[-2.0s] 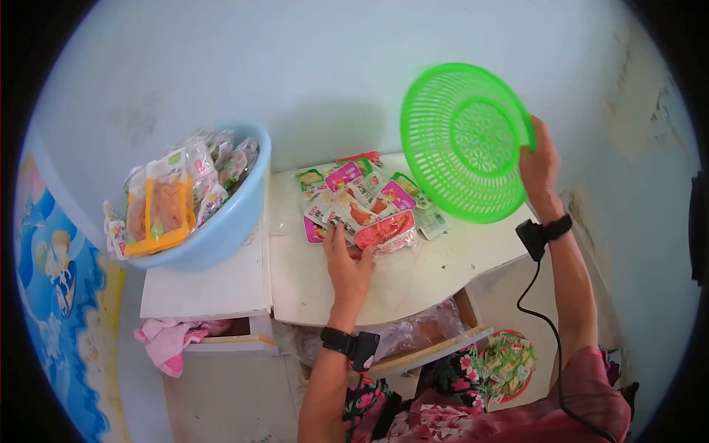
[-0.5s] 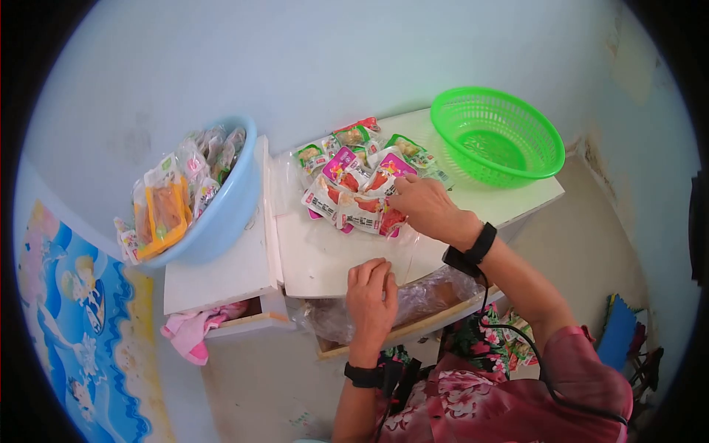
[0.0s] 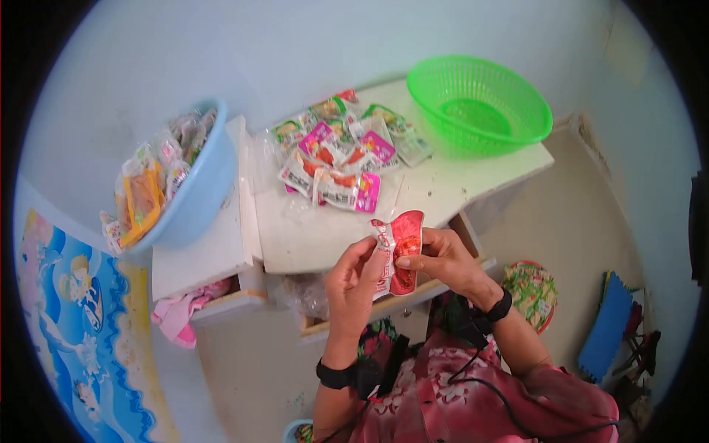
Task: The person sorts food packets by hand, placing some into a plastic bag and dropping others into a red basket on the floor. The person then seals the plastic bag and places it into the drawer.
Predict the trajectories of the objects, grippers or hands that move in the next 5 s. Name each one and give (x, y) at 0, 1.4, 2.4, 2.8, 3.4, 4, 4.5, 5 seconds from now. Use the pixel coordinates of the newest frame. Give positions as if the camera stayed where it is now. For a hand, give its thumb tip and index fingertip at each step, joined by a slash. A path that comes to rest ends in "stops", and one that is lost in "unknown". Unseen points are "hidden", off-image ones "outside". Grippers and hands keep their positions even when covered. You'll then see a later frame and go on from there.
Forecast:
red snack packet: (397, 254) (407, 300) (404, 294) (408, 258) (477, 226) (463, 233) (475, 236) (468, 246)
clear zip plastic bag: (338, 210) (338, 210) (338, 210) (338, 210) (338, 210) (330, 215) (341, 179) (309, 164)
purple and white snack packet: (348, 190) (348, 190) (348, 190) (348, 190) (348, 190) (348, 190) (323, 164) (358, 150)
left hand: (383, 258)/(376, 241) (402, 307)/(400, 308) (395, 298)/(396, 293) (402, 273)/(394, 255) (402, 225)/(389, 209) (375, 234)/(373, 232) (351, 185)/(348, 185) (284, 126)/(286, 127)
right hand: (401, 259)/(393, 248) (406, 298)/(400, 293) (402, 284)/(393, 280) (426, 270)/(420, 249) (493, 237)/(484, 235) (477, 241)/(468, 233) (491, 243)/(482, 235) (483, 251)/(474, 243)

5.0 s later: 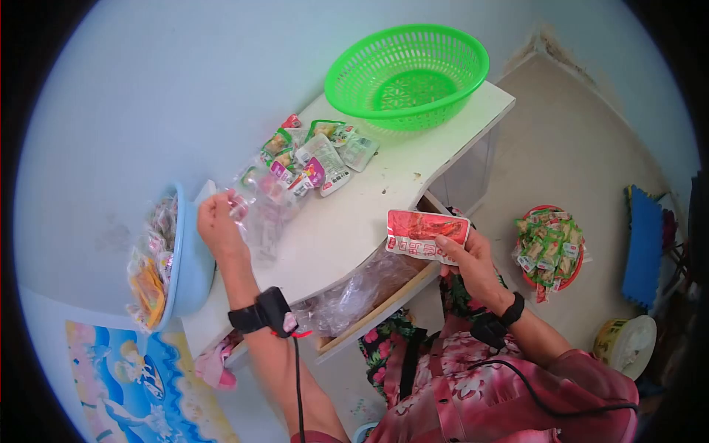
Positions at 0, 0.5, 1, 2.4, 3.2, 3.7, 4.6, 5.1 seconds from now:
red snack packet: (428, 236) (426, 197) (404, 154) stops
clear zip plastic bag: (261, 213) (169, 211) (249, 266) (284, 243) stops
purple and white snack packet: (299, 181) (318, 206) (318, 206) (372, 284) (383, 300) (389, 296) (377, 297) (374, 263)
left hand: (222, 194)/(226, 193) (144, 252)/(142, 248) (266, 309)/(264, 311) (382, 294)/(372, 279) (390, 306)/(384, 297) (387, 301)/(386, 290) (364, 294)/(356, 279) (336, 279)/(326, 269)
right hand: (442, 237)/(434, 231) (437, 209)/(430, 196) (434, 182)/(437, 155) (367, 286)/(361, 274) (365, 290)/(364, 287) (366, 281)/(368, 281) (383, 299)/(380, 290) (397, 261)/(388, 249)

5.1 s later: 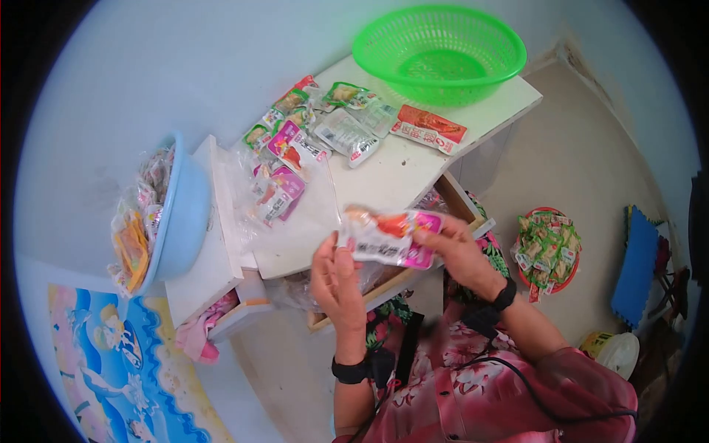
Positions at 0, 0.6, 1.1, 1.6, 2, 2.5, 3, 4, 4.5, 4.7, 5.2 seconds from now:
clear zip plastic bag: (286, 205) (282, 200) (332, 212) (341, 220) (322, 240) (314, 232) (334, 225) stops
purple and white snack packet: (390, 237) (424, 212) (396, 221) (355, 218) (327, 241) (312, 234) stops
purple and white snack packet: (277, 195) (277, 195) (277, 195) (277, 195) (277, 195) (277, 195) (281, 193) (297, 217) (374, 233) (381, 241) (376, 250)
left hand: (350, 249)/(338, 237) (334, 212)/(323, 209) (365, 231)/(363, 228) (386, 225)/(384, 221) (362, 224)/(359, 220) (324, 221)/(321, 215) (273, 205)/(249, 191) (301, 229)/(291, 217) (388, 271)/(387, 255) (387, 279)/(383, 262) (386, 281)/(382, 266)
right hand: (418, 236)/(407, 223) (454, 210)/(445, 199) (420, 215)/(410, 208) (372, 215)/(359, 205) (348, 221)/(341, 220) (350, 214)/(340, 207) (376, 216)/(364, 213) (426, 194)/(420, 183) (382, 247)/(369, 240) (375, 272)/(367, 264) (368, 272)/(358, 262)

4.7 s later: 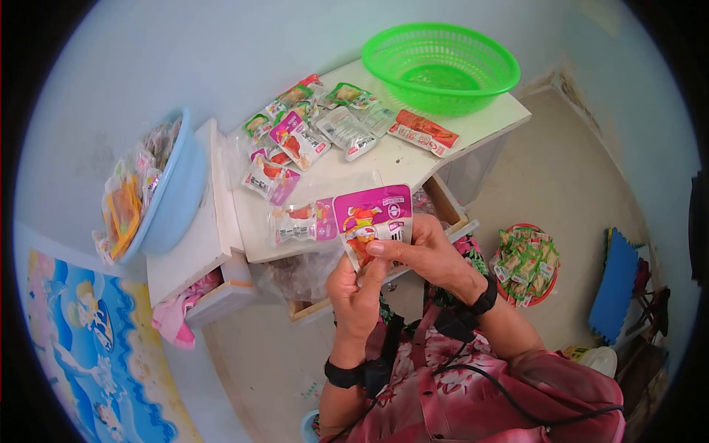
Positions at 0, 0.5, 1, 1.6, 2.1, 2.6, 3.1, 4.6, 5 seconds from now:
clear zip plastic bag: (319, 210) (319, 210) (319, 210) (319, 210) (319, 210) (319, 210) (322, 195) (317, 202) (326, 199)
purple and white snack packet: (374, 225) (368, 235) (380, 245) (395, 249) (417, 221) (432, 207) (408, 215) (305, 192) (304, 190)
left hand: (381, 255)/(378, 241) (378, 261)/(375, 247) (385, 268)/(383, 258) (388, 274)/(391, 263) (352, 226)/(340, 212) (381, 234)/(365, 219) (364, 229)/(361, 223) (289, 236)/(275, 218) (300, 234)/(294, 210)
right hand: (371, 246)/(363, 240) (364, 247)/(354, 239) (372, 232)/(360, 230) (403, 209)/(390, 211) (440, 213)/(432, 216) (458, 204)/(445, 209) (426, 210)/(423, 224) (334, 208)/(338, 191) (332, 206)/(330, 196)

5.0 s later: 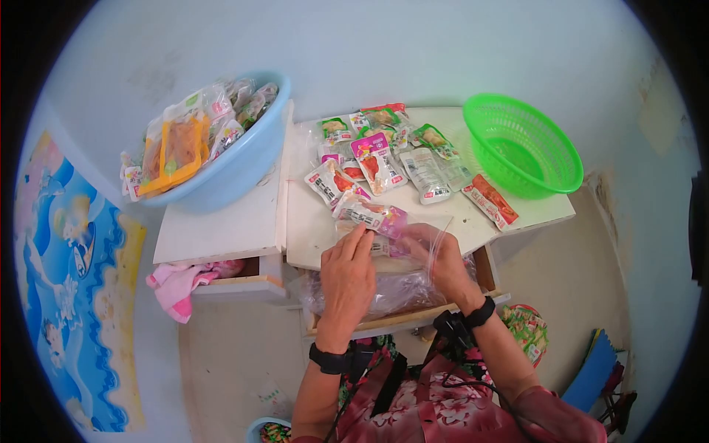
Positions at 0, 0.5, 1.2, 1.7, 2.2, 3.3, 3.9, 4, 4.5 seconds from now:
clear zip plastic bag: (388, 230) (384, 234) (392, 227) (393, 226) (359, 224) stops
purple and white snack packet: (378, 163) (378, 163) (379, 161) (381, 154) (403, 260) (458, 307) (452, 324) (457, 323) (490, 273)
left hand: (365, 258)/(369, 233) (362, 263)/(373, 239) (367, 263)/(372, 234) (365, 264)/(371, 235) (411, 285)/(402, 262) (445, 331)/(439, 317) (443, 329)/(441, 318) (441, 325)/(438, 315) (452, 269)/(446, 258)
right hand: (406, 242)/(405, 233) (431, 235)/(423, 228) (388, 173)/(393, 152) (396, 163)/(396, 143) (429, 283)/(431, 266) (472, 310)/(466, 290) (481, 318)/(468, 313) (486, 320)/(475, 314) (512, 276)/(502, 274)

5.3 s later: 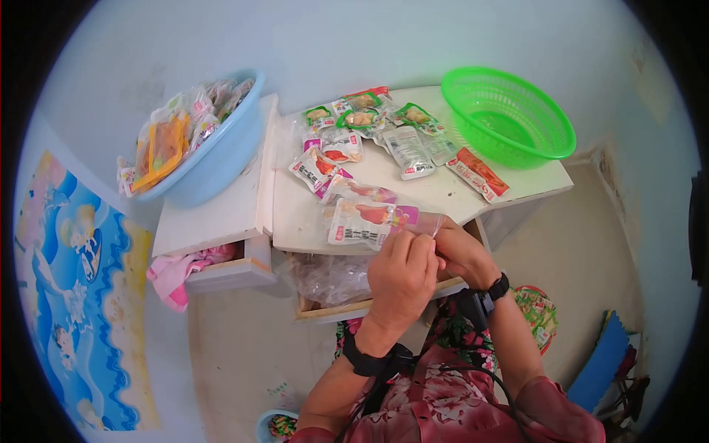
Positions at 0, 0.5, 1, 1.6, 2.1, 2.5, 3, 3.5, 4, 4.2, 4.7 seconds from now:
purple and white snack packet: (373, 224) (345, 228) stops
purple and white snack packet: (318, 172) (318, 172) (328, 174) (310, 138) (318, 141) (396, 239) (433, 250) (470, 288) (459, 251) (451, 238) (394, 213)
left hand: (429, 247)/(430, 242) (345, 251)/(341, 233) (316, 186)/(324, 163) (323, 168)/(330, 159) (339, 132)/(334, 117) (423, 234)/(414, 209) (448, 277)/(445, 263) (445, 296)/(433, 268) (416, 251)/(416, 246) (416, 246)/(419, 244) (424, 251)/(430, 241)
right hand: (413, 230)/(407, 236) (392, 233)/(381, 235) (451, 269)/(439, 268) (462, 296)/(454, 293) (468, 286)/(460, 280) (436, 278)/(429, 259) (454, 290)/(445, 275) (499, 279)/(488, 276) (494, 248)/(485, 246) (484, 235)/(476, 234) (426, 218)/(413, 216)

